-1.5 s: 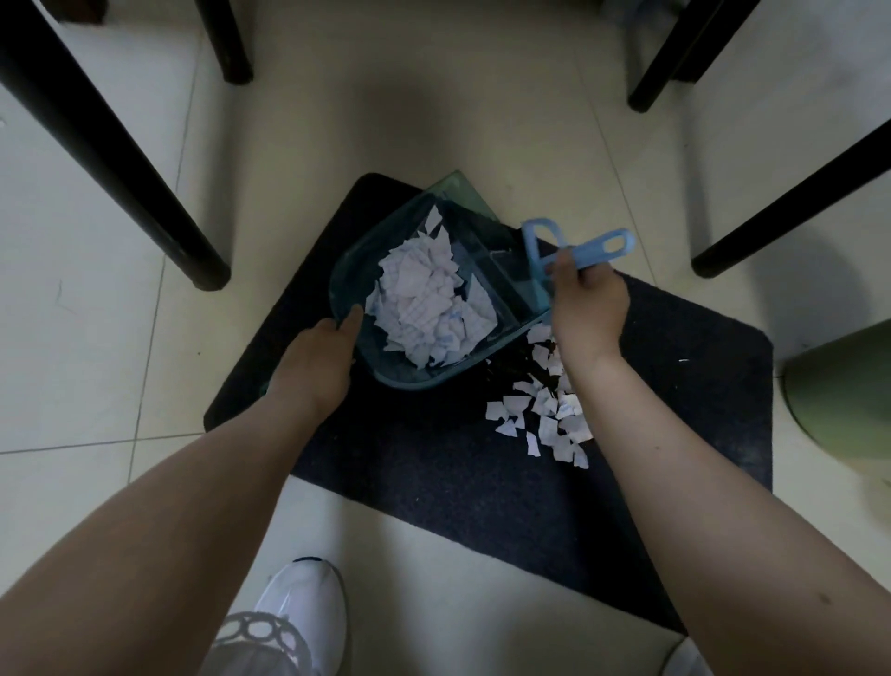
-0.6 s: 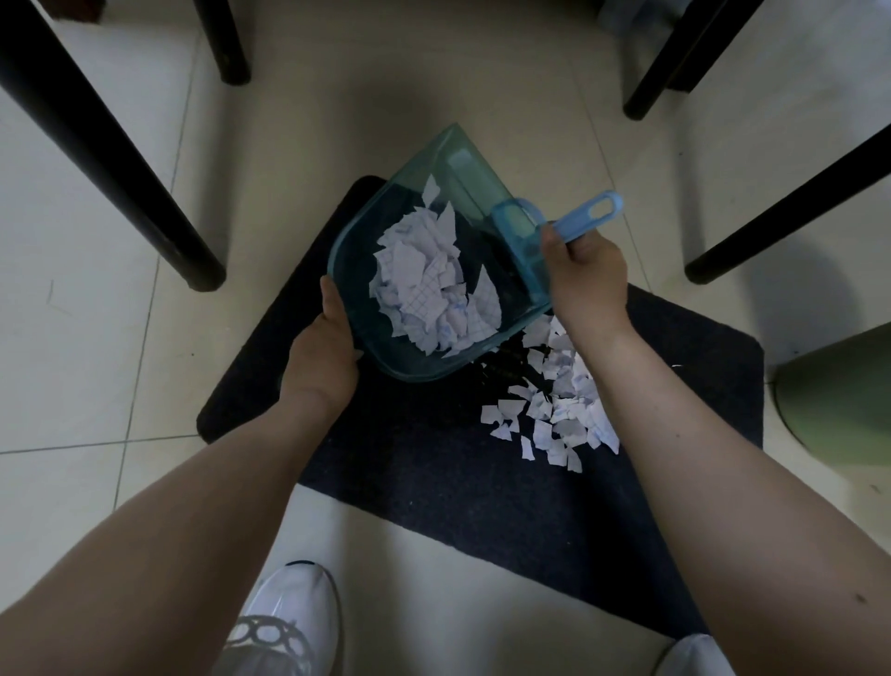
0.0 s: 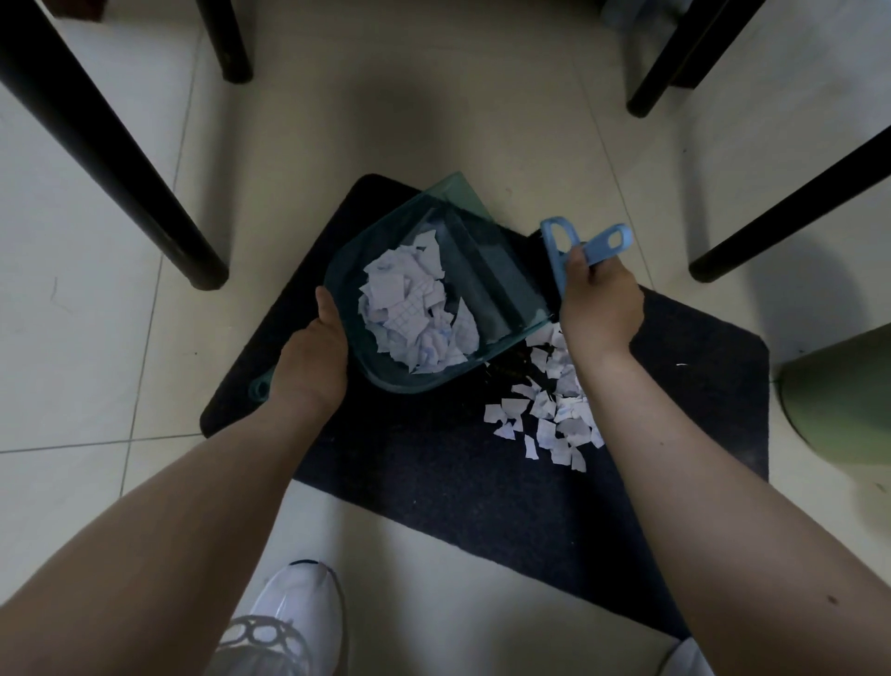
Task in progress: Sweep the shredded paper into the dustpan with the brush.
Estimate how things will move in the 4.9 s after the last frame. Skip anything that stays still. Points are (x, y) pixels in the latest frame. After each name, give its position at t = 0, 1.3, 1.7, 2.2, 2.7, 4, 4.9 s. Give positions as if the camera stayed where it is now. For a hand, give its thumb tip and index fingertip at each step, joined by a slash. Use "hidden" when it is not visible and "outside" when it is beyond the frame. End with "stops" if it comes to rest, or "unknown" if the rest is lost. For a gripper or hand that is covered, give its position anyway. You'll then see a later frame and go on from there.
teal plastic dustpan: (429, 290) (407, 372) (432, 361) (436, 360) (436, 360) (463, 373) (451, 344)
small blue hand brush: (571, 252) (591, 293) (582, 314) (578, 319) (562, 306) (549, 349) (552, 318)
pile of shredded white paper: (414, 307) (398, 378) (420, 367) (423, 367) (442, 367) (470, 379) (452, 351)
left hand: (331, 363)/(316, 282) (323, 362)/(348, 303) (351, 358)/(369, 297) (357, 360)/(371, 298) (359, 360)/(370, 299) (383, 366)/(400, 307) (363, 375)/(362, 326)
right hand: (581, 244)/(572, 277) (599, 295)/(596, 302) (590, 319)/(590, 314) (586, 320)/(588, 319) (573, 307)/(573, 306) (560, 345)/(550, 371) (564, 309)/(545, 327)

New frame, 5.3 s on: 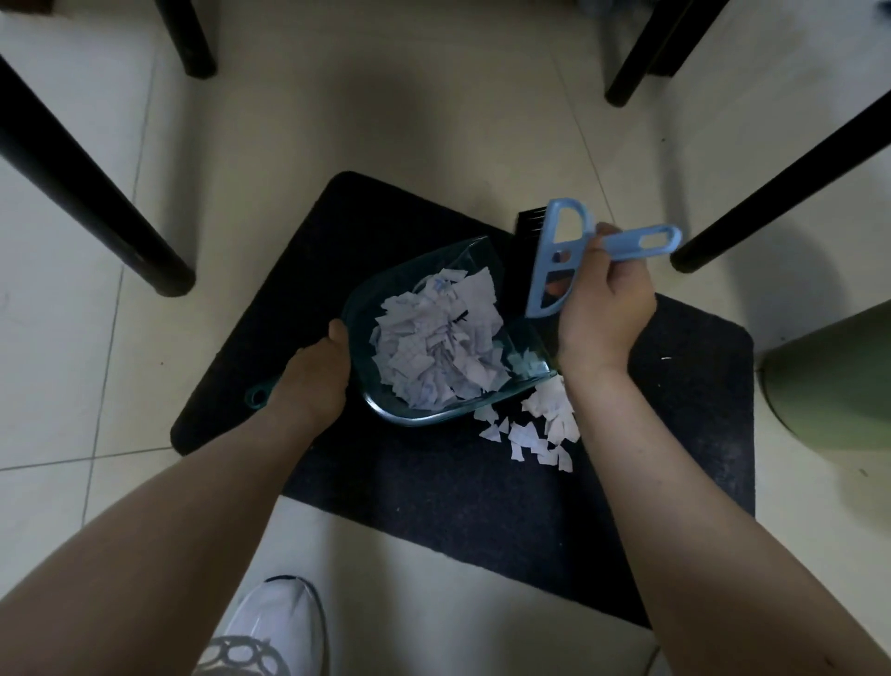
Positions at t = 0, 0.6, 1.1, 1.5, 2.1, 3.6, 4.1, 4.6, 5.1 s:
teal plastic dustpan: (439, 334) (435, 295) (408, 300) (357, 371) (370, 362) (414, 378) (436, 382) stops
small blue hand brush: (568, 255) (542, 244) (554, 270) (507, 290) (534, 294) (583, 380) (609, 383) (581, 375) (523, 372)
pile of shredded white paper: (437, 339) (438, 302) (406, 304) (355, 371) (366, 365) (413, 381) (439, 388) (453, 389) (444, 385)
left hand: (334, 376)/(340, 337) (348, 362)/(334, 309) (311, 360)/(293, 294) (259, 373)/(276, 311) (282, 357)/(293, 299) (329, 362)/(353, 305) (348, 372)/(371, 311) stops
right hand: (608, 238)/(592, 229) (557, 244)/(549, 273) (569, 272)/(555, 301) (518, 282)/(505, 287) (551, 297)/(551, 310) (588, 386)/(585, 398) (617, 387)/(611, 397) (587, 374)/(577, 393) (526, 378)/(519, 397)

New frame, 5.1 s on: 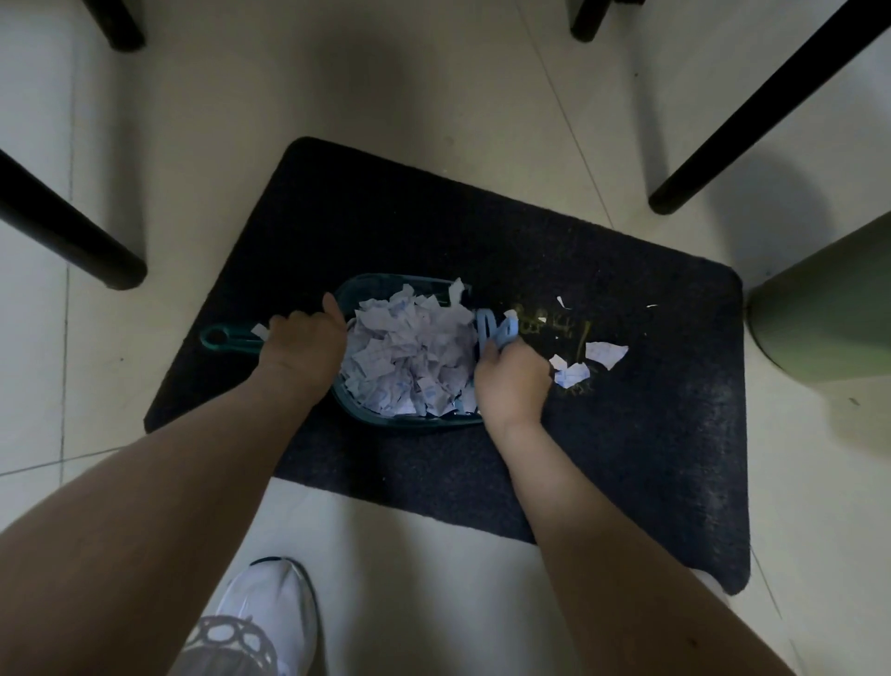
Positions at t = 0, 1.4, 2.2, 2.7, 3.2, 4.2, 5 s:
teal plastic dustpan: (404, 351) (383, 349) (397, 301) (408, 287) (405, 289) (400, 280) (372, 361)
small blue hand brush: (491, 330) (400, 310) (498, 225) (526, 154) (462, 190) (538, 232) (543, 359)
pile of shredded white paper: (411, 353) (375, 339) (394, 294) (405, 281) (406, 280) (398, 283) (366, 359)
left hand: (313, 347)/(327, 284) (307, 354)/(315, 286) (284, 323)/(296, 304) (284, 312)/(298, 284) (288, 316)/(302, 288) (288, 318)/(294, 296) (265, 351)/(279, 325)
right hand: (495, 337)/(490, 357) (401, 319)/(403, 318) (512, 222)/(504, 209) (534, 178)/(543, 147) (484, 208)/(474, 180) (556, 216)/(547, 227) (549, 366)/(548, 359)

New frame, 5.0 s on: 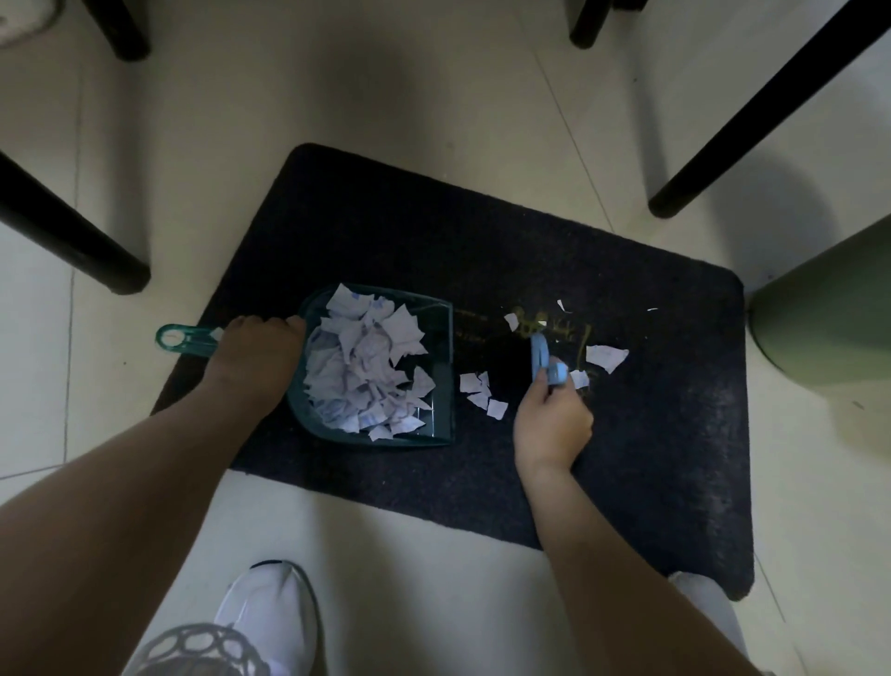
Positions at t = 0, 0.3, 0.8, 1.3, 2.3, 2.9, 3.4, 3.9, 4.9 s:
teal plastic dustpan: (372, 365) (370, 366) (370, 368) (369, 367) (428, 339) (428, 338) (440, 340) (482, 352) (487, 353)
small blue hand brush: (543, 362) (477, 364) (471, 366) (453, 358) (516, 294) (530, 282) (551, 295) (660, 334) (606, 318)
pile of shredded white paper: (366, 362) (365, 365) (362, 365) (363, 365) (420, 337) (421, 337) (433, 339) (478, 350) (481, 350)
left hand: (266, 354)/(280, 329) (274, 351)/(280, 327) (275, 352)/(282, 326) (276, 352)/(284, 326) (338, 335)/(343, 313) (344, 336)/(345, 313) (353, 335)/(356, 316) (403, 346)/(407, 321) (403, 343)/(406, 325)
right hand: (548, 370)/(548, 362) (486, 364)/(474, 375) (480, 369)/(470, 390) (461, 358)/(454, 366) (527, 292)/(522, 315) (546, 279)/(534, 274) (564, 293)/(551, 284) (670, 336)/(665, 331) (624, 311)/(609, 322)

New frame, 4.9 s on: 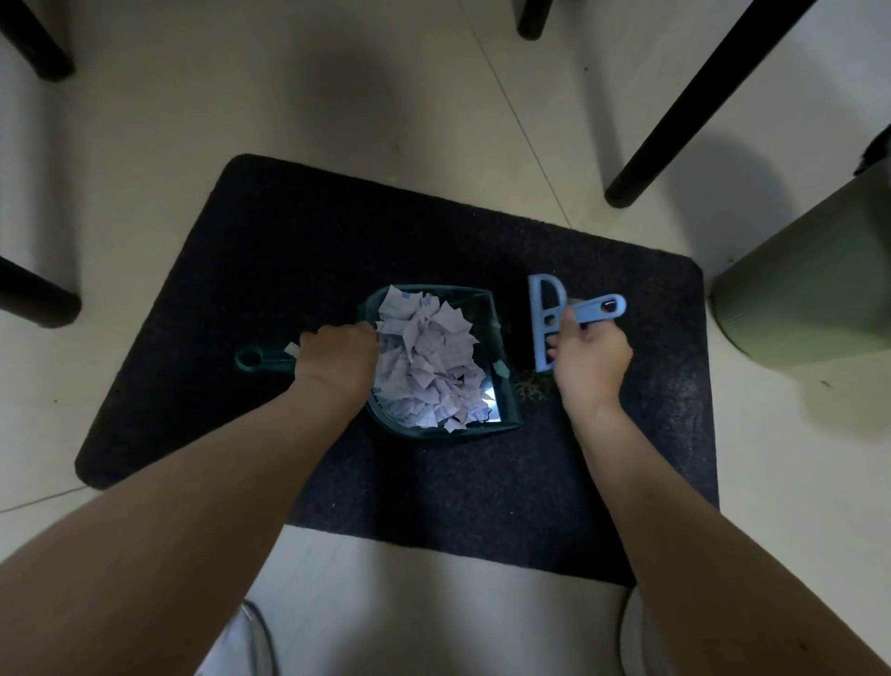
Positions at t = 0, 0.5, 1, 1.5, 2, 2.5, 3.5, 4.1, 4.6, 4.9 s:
teal plastic dustpan: (437, 362) (409, 358) (392, 360) (385, 361) (389, 356) (417, 347) (528, 322) stops
small blue hand brush: (554, 318) (533, 292) (533, 301) (479, 315) (476, 307) (538, 312) (621, 284) (658, 258) (625, 282) (654, 270)
pile of shredded white paper: (429, 360) (402, 357) (386, 358) (379, 360) (384, 355) (413, 347) (525, 320) stops
left hand: (346, 359)/(351, 339) (315, 359)/(320, 337) (300, 361)/(304, 340) (293, 364)/(296, 338) (297, 359)/(302, 335) (325, 353)/(331, 333) (451, 306)/(454, 301) stops
right hand: (571, 309)/(557, 322) (542, 294)/(539, 299) (548, 292)/(538, 302) (494, 305)/(484, 304) (491, 298)/(482, 307) (552, 304)/(545, 299) (637, 269)/(627, 285) (676, 253)/(664, 252) (641, 273)/(634, 275) (662, 271)/(653, 273)

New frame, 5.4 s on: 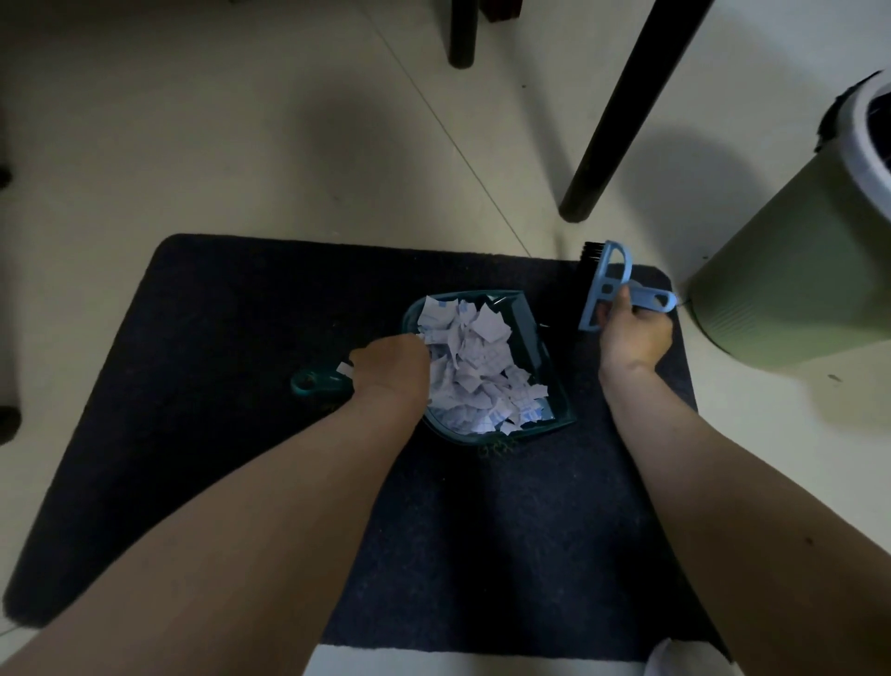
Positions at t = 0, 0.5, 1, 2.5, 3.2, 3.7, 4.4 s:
teal plastic dustpan: (480, 367) (461, 370) (448, 373) (370, 398) (369, 399) (333, 403) (204, 461)
small blue hand brush: (610, 287) (611, 290) (597, 288) (505, 313) (494, 336) (455, 339) (348, 339)
pile of shredded white paper: (476, 365) (457, 370) (444, 373) (366, 399) (366, 400) (328, 404) (197, 463)
left hand: (396, 364)/(401, 358) (378, 367)/(380, 364) (361, 369)/(367, 364) (273, 412)/(282, 397) (274, 409)/(282, 396) (228, 415)/(237, 402) (80, 494)/(93, 473)
right hand: (623, 289)/(606, 299) (626, 289)/(614, 299) (619, 289)/(608, 289) (506, 315)/(498, 343) (495, 338)/(494, 362) (461, 321)/(460, 367) (350, 337)/(366, 369)

